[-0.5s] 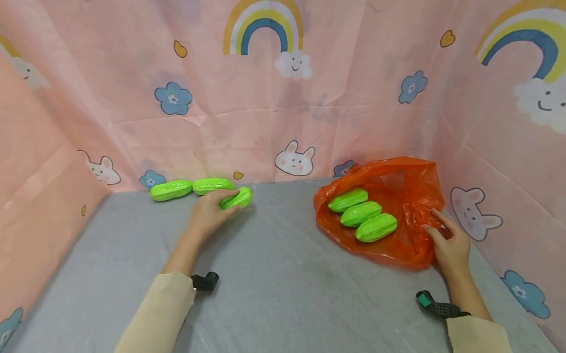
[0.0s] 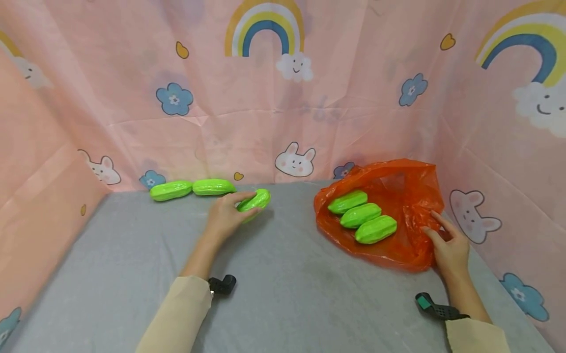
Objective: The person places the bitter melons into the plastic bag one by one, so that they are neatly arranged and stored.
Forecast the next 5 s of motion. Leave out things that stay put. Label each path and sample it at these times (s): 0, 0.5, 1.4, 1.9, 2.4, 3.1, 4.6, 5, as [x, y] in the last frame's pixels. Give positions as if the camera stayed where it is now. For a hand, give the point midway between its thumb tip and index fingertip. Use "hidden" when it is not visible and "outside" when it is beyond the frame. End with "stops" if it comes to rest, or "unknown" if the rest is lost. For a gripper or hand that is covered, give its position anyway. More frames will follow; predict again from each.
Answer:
green bitter melon: [252, 204] [275, 200] [295, 215] [296, 217] [296, 213] [317, 205] [359, 198] [358, 199]
left hand: [267, 201] [287, 193] [307, 213] [305, 212] [305, 211] [326, 203] [369, 195] [370, 195]

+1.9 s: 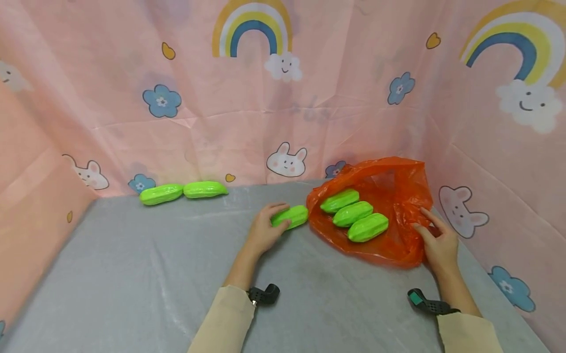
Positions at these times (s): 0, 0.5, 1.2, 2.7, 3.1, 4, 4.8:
green bitter melon: [289, 218] [289, 214] [309, 205] [350, 197] stops
left hand: [298, 212] [297, 211] [318, 203] [360, 194] [361, 193] [360, 193] [327, 189]

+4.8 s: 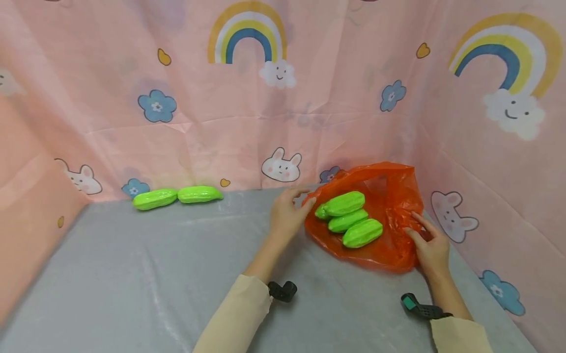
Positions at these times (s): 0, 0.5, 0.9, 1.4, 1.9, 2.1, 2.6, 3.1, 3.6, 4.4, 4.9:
green bitter melon: [200, 194] [200, 194] [200, 194] [200, 194] [200, 194] [200, 194] [200, 194] [201, 194] [201, 197] [201, 201] [203, 205]
left hand: [321, 194] [300, 197] [275, 193] [247, 192] [228, 192] [224, 192] [219, 193] [216, 193] [214, 192] [212, 195] [216, 197]

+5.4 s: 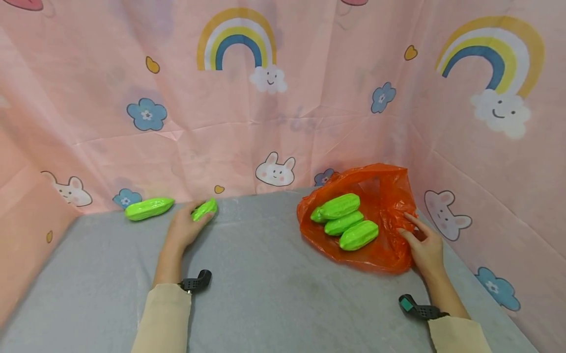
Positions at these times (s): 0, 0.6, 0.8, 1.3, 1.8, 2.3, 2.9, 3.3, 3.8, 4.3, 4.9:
green bitter melon: [201, 213] [208, 215] [210, 215] [213, 215] [217, 213] [225, 211] [239, 209] [254, 208] [274, 206] [300, 199] [321, 193]
left hand: [218, 205] [224, 204] [227, 206] [232, 210] [236, 206] [246, 203] [259, 200] [271, 203] [292, 197] [318, 192] [338, 190]

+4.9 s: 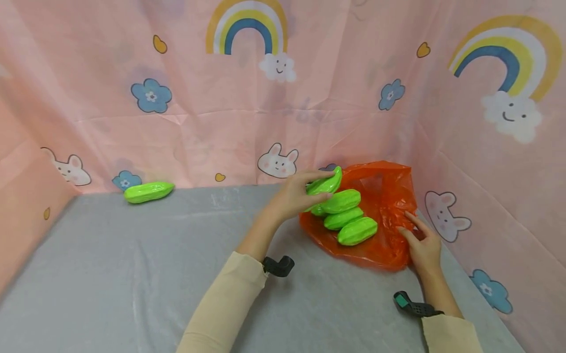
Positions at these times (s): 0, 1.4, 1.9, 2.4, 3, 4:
green bitter melon: [324, 186] [345, 193] [349, 198] [350, 200] [352, 206] [352, 213]
left hand: [341, 184] [359, 191] [359, 191] [359, 198] [359, 204] [362, 210]

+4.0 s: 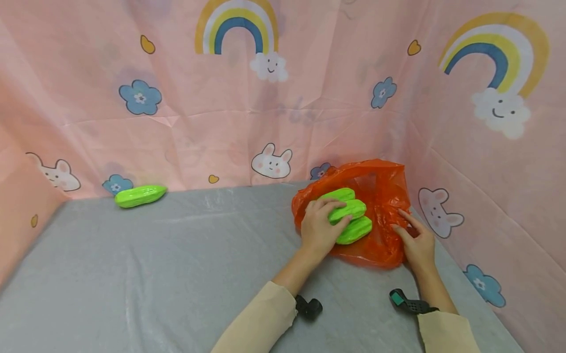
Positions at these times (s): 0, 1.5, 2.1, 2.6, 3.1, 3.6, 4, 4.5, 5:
left hand: [356, 209] [354, 213] [353, 212] [347, 202] [327, 194] [288, 187] [255, 187] [210, 183] [184, 182]

